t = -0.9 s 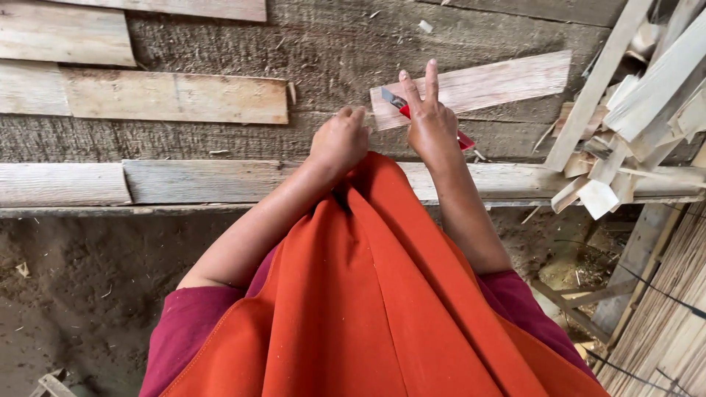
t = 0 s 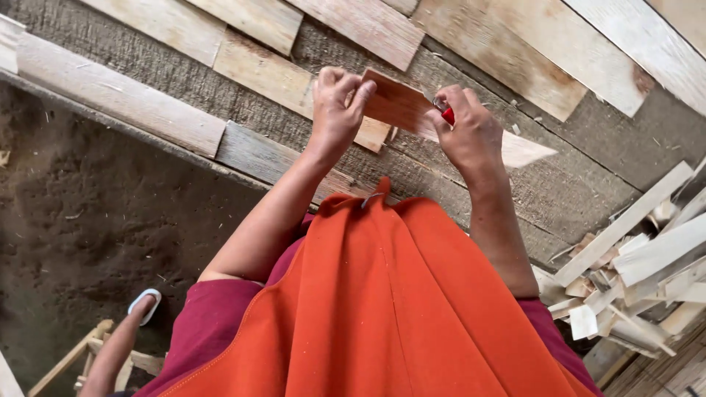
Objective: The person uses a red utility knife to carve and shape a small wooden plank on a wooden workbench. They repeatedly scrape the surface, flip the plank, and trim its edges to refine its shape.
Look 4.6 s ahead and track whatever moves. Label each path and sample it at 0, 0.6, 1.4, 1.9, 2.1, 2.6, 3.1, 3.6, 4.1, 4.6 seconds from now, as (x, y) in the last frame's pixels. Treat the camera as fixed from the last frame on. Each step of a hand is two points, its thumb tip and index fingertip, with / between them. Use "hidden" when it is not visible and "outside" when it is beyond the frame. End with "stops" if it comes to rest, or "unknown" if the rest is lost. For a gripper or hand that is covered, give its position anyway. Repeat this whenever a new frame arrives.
red utility knife: (448, 115) (410, 100) (412, 100) (429, 116) (429, 115) (427, 114) (429, 110) (427, 115) stops
pinkish thin wooden plank: (447, 122) (404, 92) (393, 85) stops
left hand: (373, 85)/(368, 95) (278, 59)/(282, 11) (309, 49)/(300, 21) (305, 47)/(309, 21) (305, 47)/(309, 23) (305, 47)/(308, 21) (302, 48)/(301, 14) stops
right hand: (429, 112)/(442, 98) (376, 111)/(397, 56) (382, 108)/(399, 60) (412, 118)/(422, 71) (412, 117)/(420, 71) (410, 116)/(419, 72) (408, 114)/(418, 75) (411, 118)/(423, 71) stops

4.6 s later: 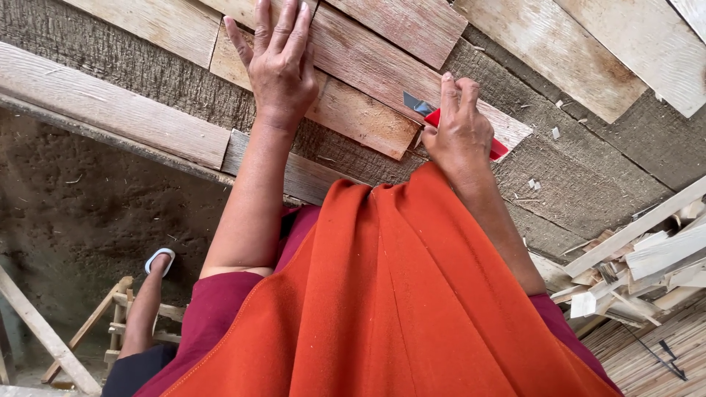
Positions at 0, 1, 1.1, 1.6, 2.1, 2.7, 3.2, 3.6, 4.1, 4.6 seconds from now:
red utility knife: (452, 125) (462, 148) (454, 163) (485, 212) (492, 195) (490, 157) (488, 153) (487, 152) (484, 151) (489, 161)
pinkish thin wooden plank: (413, 82) (412, 85) (412, 85) (412, 85) (412, 85) (412, 88) (410, 88) (410, 91) (412, 95) (425, 116)
left hand: (306, 42)/(307, 5) (346, 86)/(362, 57) (377, 115)/(394, 101) (435, 193)/(447, 174) (423, 122)/(408, 84) (417, 99)/(367, 51) (414, 96)/(365, 48) (415, 96)/(366, 48) (415, 97)/(365, 47) (418, 101)/(365, 51)
right hand: (435, 125)/(453, 70) (438, 144)/(448, 132) (428, 158)/(444, 154) (480, 210)/(484, 192) (473, 190)/(508, 171) (450, 154)/(495, 114) (447, 148)/(489, 109) (446, 148)/(490, 108) (446, 146)/(489, 107) (445, 156)/(502, 110)

